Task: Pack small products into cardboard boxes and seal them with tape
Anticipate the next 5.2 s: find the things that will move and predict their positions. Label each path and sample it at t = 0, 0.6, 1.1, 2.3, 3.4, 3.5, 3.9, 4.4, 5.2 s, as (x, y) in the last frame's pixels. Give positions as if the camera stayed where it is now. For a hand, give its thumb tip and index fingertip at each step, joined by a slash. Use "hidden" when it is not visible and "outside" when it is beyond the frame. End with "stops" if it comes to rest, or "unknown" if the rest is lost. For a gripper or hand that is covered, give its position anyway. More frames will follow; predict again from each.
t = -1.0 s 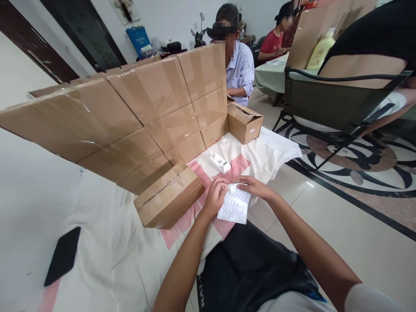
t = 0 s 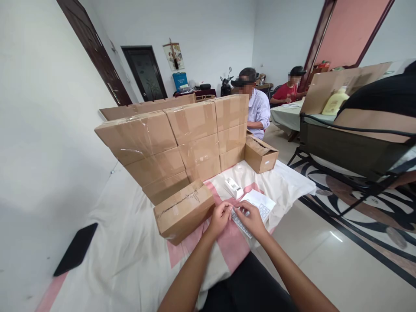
taped cardboard box: (185, 211) (188, 209) (195, 233) (204, 237) (253, 222) (297, 197) (294, 173) (278, 168) (268, 167)
small white label: (232, 207) (231, 211) (223, 232) stops
left hand: (230, 205)/(232, 208) (191, 194)/(184, 189) (197, 222)/(193, 209) (203, 222)/(197, 210) (191, 233)/(189, 224) (188, 238)/(186, 230) (180, 238)/(178, 233) (185, 239)/(183, 234) (168, 231)/(170, 230)
right hand: (234, 207)/(233, 208) (234, 214)/(236, 218) (225, 231)/(228, 235) (232, 234)/(242, 236) (262, 242)/(268, 207) (292, 222)/(308, 198) (284, 187)/(305, 175) (273, 184)/(284, 169) (216, 201)/(212, 196)

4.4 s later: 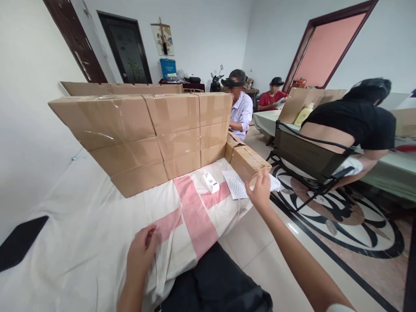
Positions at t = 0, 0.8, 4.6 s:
taped cardboard box: (250, 166) (242, 165) (242, 165)
left hand: (156, 232)/(155, 227) (137, 224)/(140, 224) (70, 194)/(85, 193)
right hand: (246, 182)/(256, 168) (191, 195)/(188, 190) (115, 150)/(116, 147)

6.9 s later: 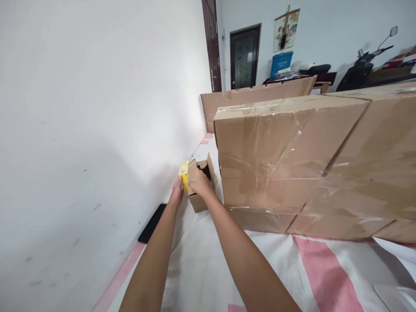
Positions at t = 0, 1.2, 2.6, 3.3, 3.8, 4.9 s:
cardboard box with loose flaps: (202, 184) outside outside outside outside outside
yellow snack box: (184, 175) outside hidden outside hidden hidden
left hand: (180, 177)/(183, 175) outside unknown
right hand: (188, 182)/(192, 166) outside outside outside outside unknown

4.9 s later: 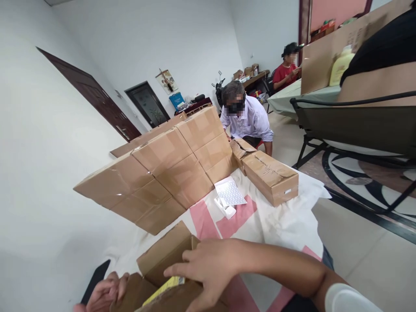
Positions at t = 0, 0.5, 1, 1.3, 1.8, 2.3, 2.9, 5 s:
cardboard box with loose flaps: (166, 276) (167, 278) (173, 258) (187, 260) (192, 251) (191, 250) (190, 251) (178, 250)
right hand: outside/(165, 273) (201, 309)/(173, 277) (193, 255)/(186, 248) (200, 230)/(196, 211) (224, 192)/(228, 189) (215, 213)/(215, 214) (221, 198)/(228, 205) unknown

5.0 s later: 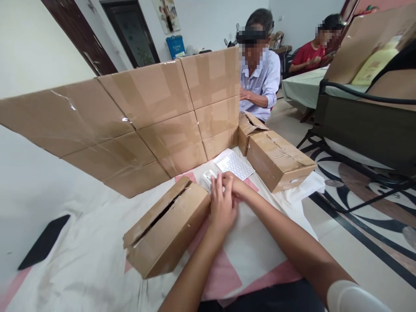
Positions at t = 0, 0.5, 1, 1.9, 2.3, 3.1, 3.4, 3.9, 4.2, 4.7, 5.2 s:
white tape dispenser: (210, 179) (209, 179) (207, 173) (214, 175) (218, 177) (220, 178) stops
left hand: (231, 197)/(230, 176) (219, 185)/(207, 171) (217, 184)/(207, 172) (220, 187)/(208, 170) (222, 187)/(212, 170) (224, 188)/(213, 171) (221, 191)/(210, 170) (220, 190)/(211, 176) stops

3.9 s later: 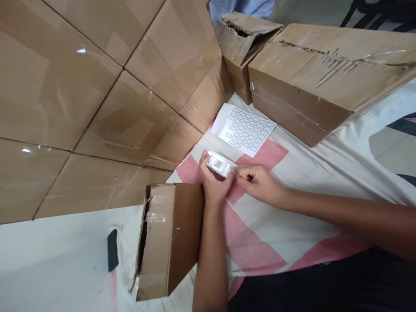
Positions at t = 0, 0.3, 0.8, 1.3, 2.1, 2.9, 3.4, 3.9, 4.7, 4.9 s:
cardboard box with loose flaps: (168, 240) (168, 240) (168, 240) (168, 240) (168, 240) (168, 240) (168, 240) (168, 240) (168, 240) (160, 230)
white tape dispenser: (221, 165) (222, 164) (221, 165) (222, 165) (222, 165) (222, 166) (224, 168) (220, 169) (219, 173) (219, 173)
strip of clear tape: (234, 172) (232, 174) hidden hidden hidden hidden hidden (234, 182) (254, 274) outside
left hand: (231, 171)/(212, 158) (228, 173)/(213, 157) (229, 169)/(213, 156) (230, 170)/(213, 157) (231, 170)/(213, 156) (232, 171)/(213, 155) (239, 175)/(209, 152) (221, 173)/(203, 156) (228, 210)/(222, 193) (181, 256)/(173, 239)
right hand: (240, 180)/(254, 182) (241, 184)/(250, 189) (239, 182)/(245, 192) (239, 182)/(243, 191) (239, 181)/(246, 189) (241, 182)/(248, 188) (241, 186)/(247, 190) (238, 190)/(254, 197) (252, 287)/(306, 295) outside

